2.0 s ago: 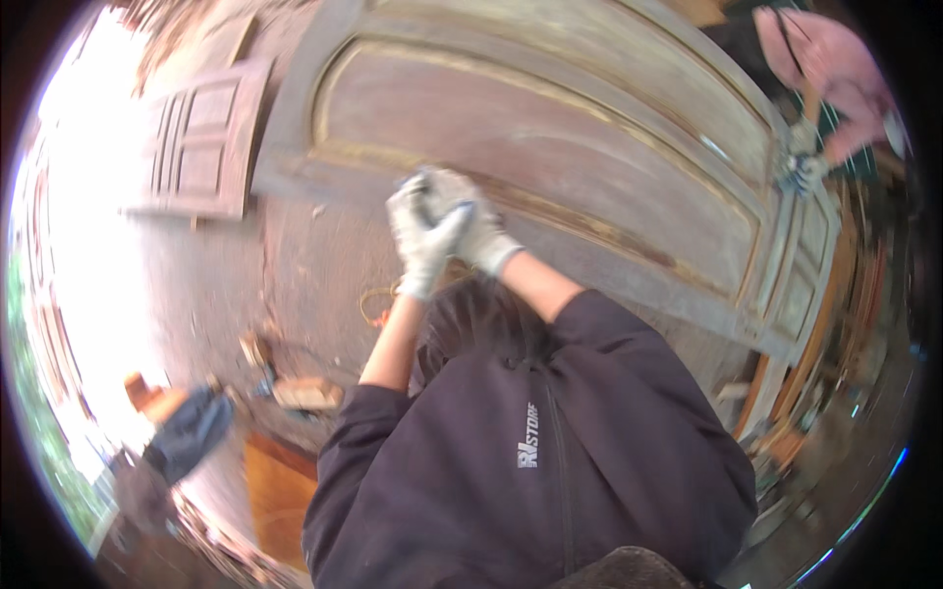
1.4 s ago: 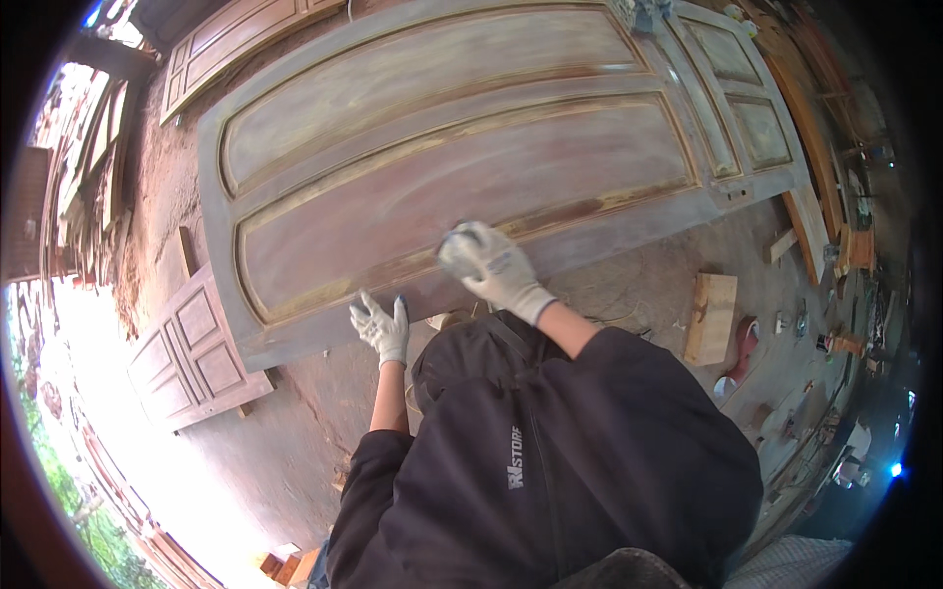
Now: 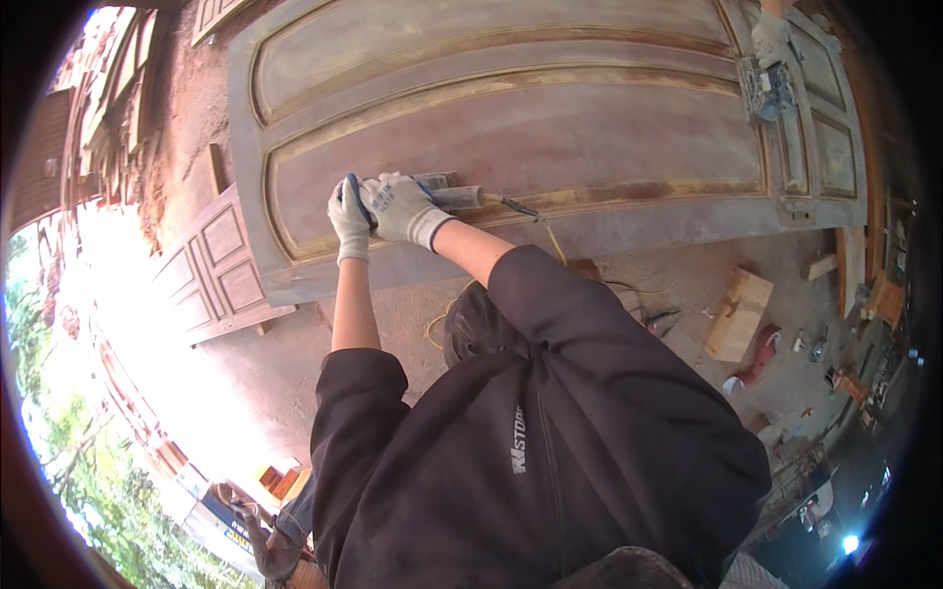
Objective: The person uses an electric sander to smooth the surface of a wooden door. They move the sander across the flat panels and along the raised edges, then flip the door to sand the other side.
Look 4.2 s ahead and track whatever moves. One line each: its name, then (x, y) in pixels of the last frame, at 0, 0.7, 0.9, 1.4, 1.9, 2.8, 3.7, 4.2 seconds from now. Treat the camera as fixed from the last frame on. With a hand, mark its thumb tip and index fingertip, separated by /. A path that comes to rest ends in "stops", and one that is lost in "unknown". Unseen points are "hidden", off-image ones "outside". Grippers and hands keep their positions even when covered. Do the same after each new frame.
grey electric sander: (405, 199) (648, 114) (677, 89) (478, 59) (268, 131) (489, 64) (268, 137) (351, 100)
left hand: (352, 173)/(362, 176) (616, 94)/(589, 79) (452, 176)/(415, 175) (369, 254)/(344, 280) (382, 256)/(353, 281) (373, 247)/(349, 273) stops
right hand: (373, 219)/(372, 195) (640, 93)/(651, 65) (677, 61)/(696, 45) (465, 43)/(464, 10) (246, 125)/(240, 101) (484, 69)/(461, 24) (245, 139)/(226, 122) (351, 92)/(320, 71)

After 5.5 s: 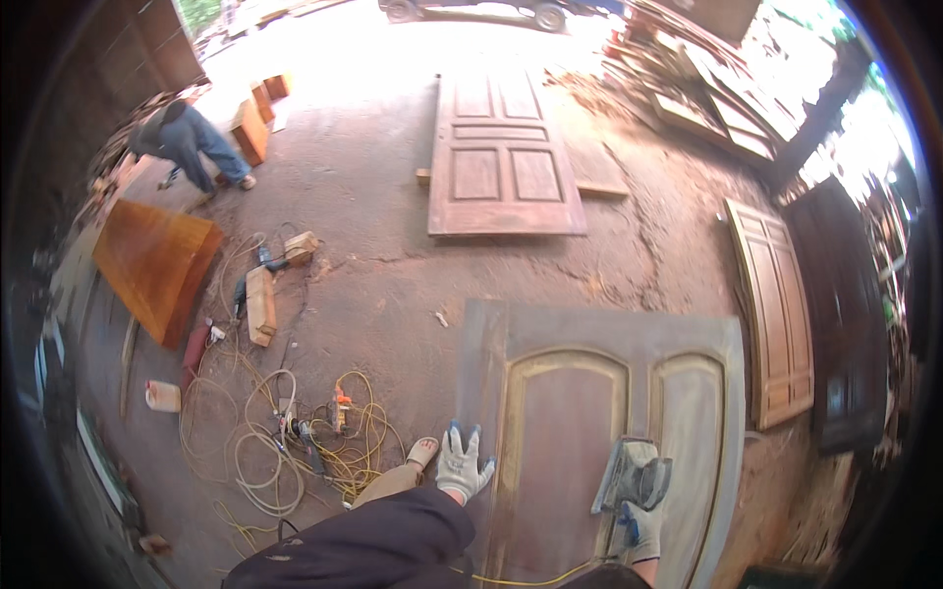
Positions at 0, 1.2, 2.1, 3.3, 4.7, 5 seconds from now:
grey electric sander: (634, 479) (648, 462) (641, 495) (532, 517) (588, 545) (584, 447)
left hand: (494, 460)/(475, 426) (486, 459)/(470, 423) (487, 461)/(471, 425) (525, 458)/(529, 435) (613, 549)/(628, 532) (612, 419)/(619, 404)
right hand: (629, 502)/(657, 476) (650, 489)/(655, 487) (645, 516)/(650, 514) (521, 543)/(555, 531) (568, 553)/(582, 559) (566, 461)/(589, 456)

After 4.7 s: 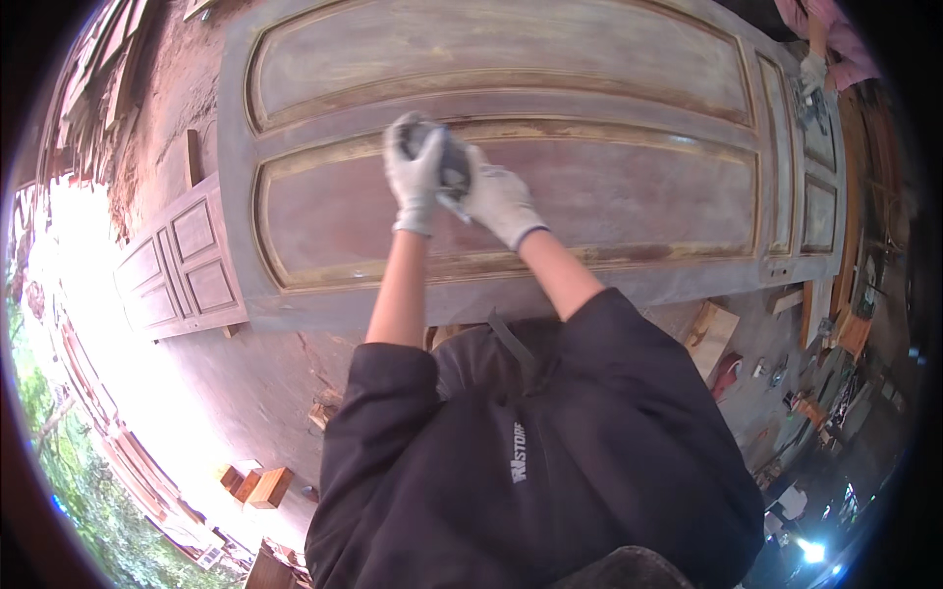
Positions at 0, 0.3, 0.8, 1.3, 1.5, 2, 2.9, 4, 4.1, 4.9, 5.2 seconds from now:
grey electric sander: (446, 165) (328, 199) (503, 211) (671, 199) (608, 211) (442, 239) (750, 199) (736, 207) (748, 208) (596, 211) (609, 229)
left hand: (449, 132)/(428, 115) (289, 183)/(277, 176) (491, 175)/(489, 170) (686, 160)/(679, 153) (615, 170)/(610, 163) (397, 210)/(399, 200) (765, 177)/(757, 173) (747, 178)/(742, 174) (762, 176)/(755, 171) (565, 169)/(566, 169) (568, 202)/(567, 201)
right hand: (459, 188)/(479, 159) (343, 218)/(341, 185) (529, 244)/(529, 197) (678, 214)/(682, 192) (622, 225)/(628, 205) (475, 256)/(465, 226) (744, 224)/(756, 216) (730, 241)/(744, 222) (740, 234)/(754, 218) (626, 235)/(624, 196) (629, 250)/(626, 204)

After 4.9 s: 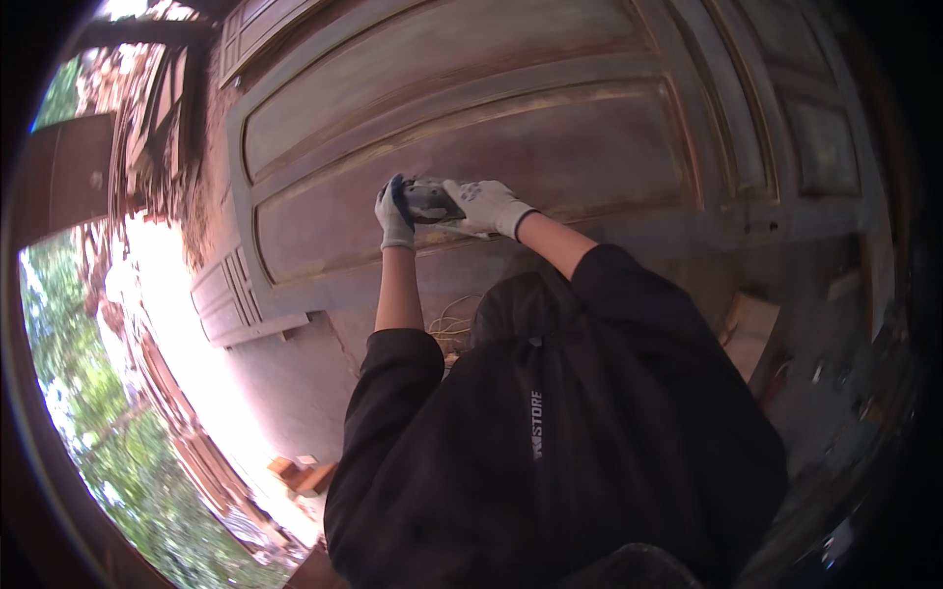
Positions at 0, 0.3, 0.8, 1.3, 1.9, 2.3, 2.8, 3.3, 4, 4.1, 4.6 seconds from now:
grey electric sander: (430, 203) (448, 217) (597, 146) (495, 147) (420, 257) (507, 258) (343, 274) (263, 298) (259, 295) (252, 296) (265, 307)
left hand: (395, 176)/(401, 175) (403, 202)/(409, 201) (392, 279)/(365, 294) (403, 278)/(372, 297) (451, 371)/(451, 368) (522, 405)/(530, 404) (370, 378)/(371, 375) (445, 407)/(451, 405) (317, 389)/(322, 387) (306, 378)/(311, 379) (258, 303)/(263, 301)
right hand: (460, 218)/(455, 182) (465, 232)/(456, 189) (603, 169)/(614, 152) (508, 170)/(515, 138) (435, 260)/(413, 235) (534, 273)/(525, 233) (353, 283)/(347, 260) (265, 300)/(257, 279) (262, 306)/(262, 286) (259, 309)/(261, 291) (262, 313)/(272, 309)

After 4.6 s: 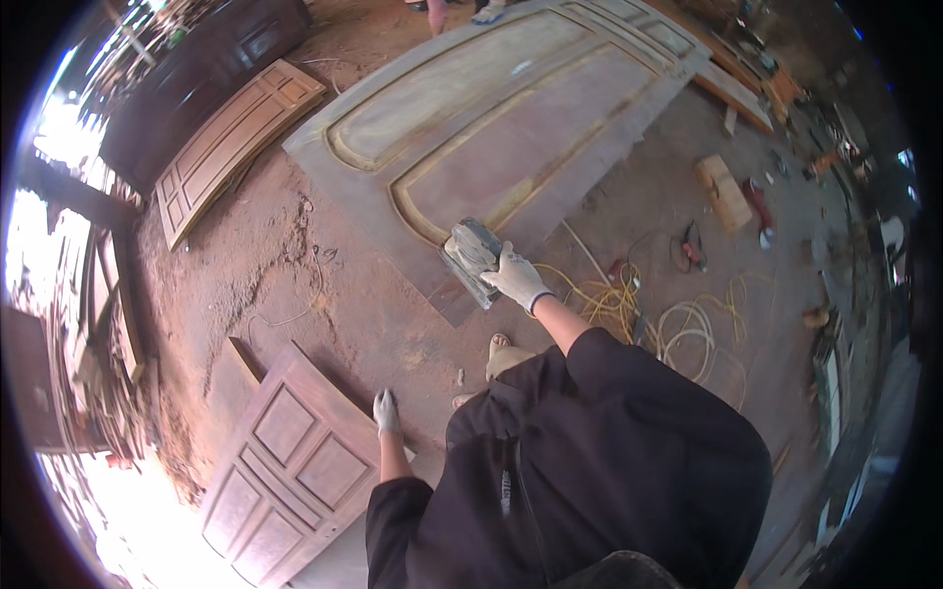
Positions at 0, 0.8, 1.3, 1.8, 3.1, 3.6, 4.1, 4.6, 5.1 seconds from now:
grey electric sander: (473, 258) (479, 251) (442, 227) (457, 237) (481, 277) (576, 306) (632, 321) (683, 323) (608, 364)
yellow power cord: (601, 299) (601, 299) (581, 341) (622, 326) (667, 347) (676, 320) (698, 373) (695, 355) (657, 387)
left hand: (373, 391)/(376, 390) (481, 226)/(447, 203) (438, 189)/(404, 179) (449, 202)/(421, 201) (463, 226)/(466, 235) (500, 310)/(494, 276) (428, 322)/(432, 287) (582, 357)/(589, 366) (585, 368)/(587, 373)
right hand: (471, 273)/(489, 250) (473, 301)/(479, 282) (576, 365)/(581, 372) (673, 376)/(673, 376) (775, 381)/(768, 375) (774, 311)/(772, 297) (770, 403)/(772, 393) (686, 391)/(696, 393) (662, 442)/(672, 434)

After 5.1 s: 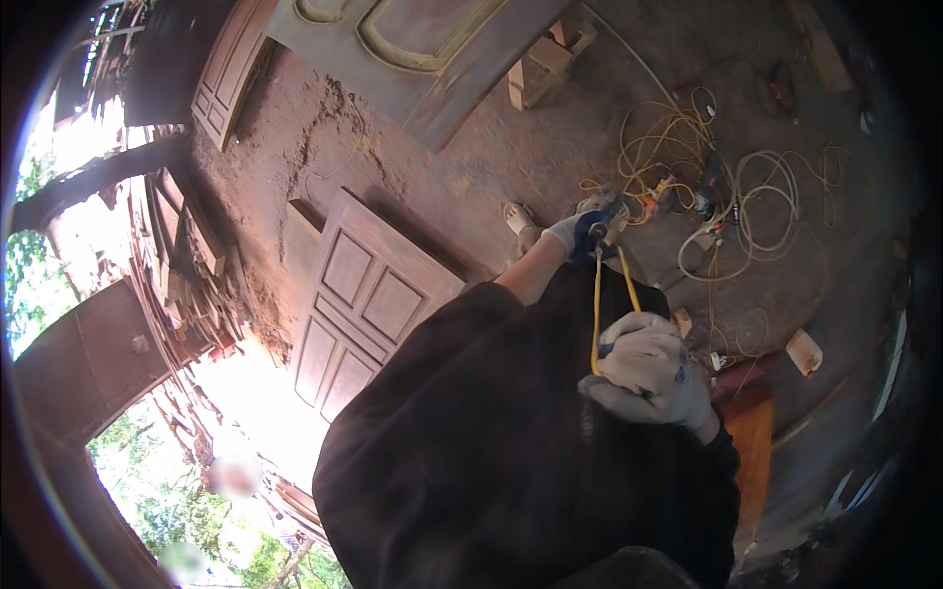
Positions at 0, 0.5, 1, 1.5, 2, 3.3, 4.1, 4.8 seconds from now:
grey electric sander: (604, 224) (547, 186) (565, 100) (572, 63) (583, 48) (514, 51) (505, 41) (475, 92)
yellow power cord: (604, 302) (689, 294) (680, 190) stops
left hand: (606, 215)/(610, 222) (580, 195)/(577, 200) (643, 183)/(606, 145) (580, 60)/(555, 65) (576, 22)/(555, 40) (554, 57)/(537, 96) (540, 51)/(533, 93) (513, 100)/(509, 138)
right hand: (582, 394)/(605, 387) (750, 242)/(759, 227) (589, 96)/(592, 106) (641, 97)/(597, 51) (646, 48)/(630, 54) (585, 73)/(556, 56) (578, 58)/(556, 45) (547, 101)/(529, 84)

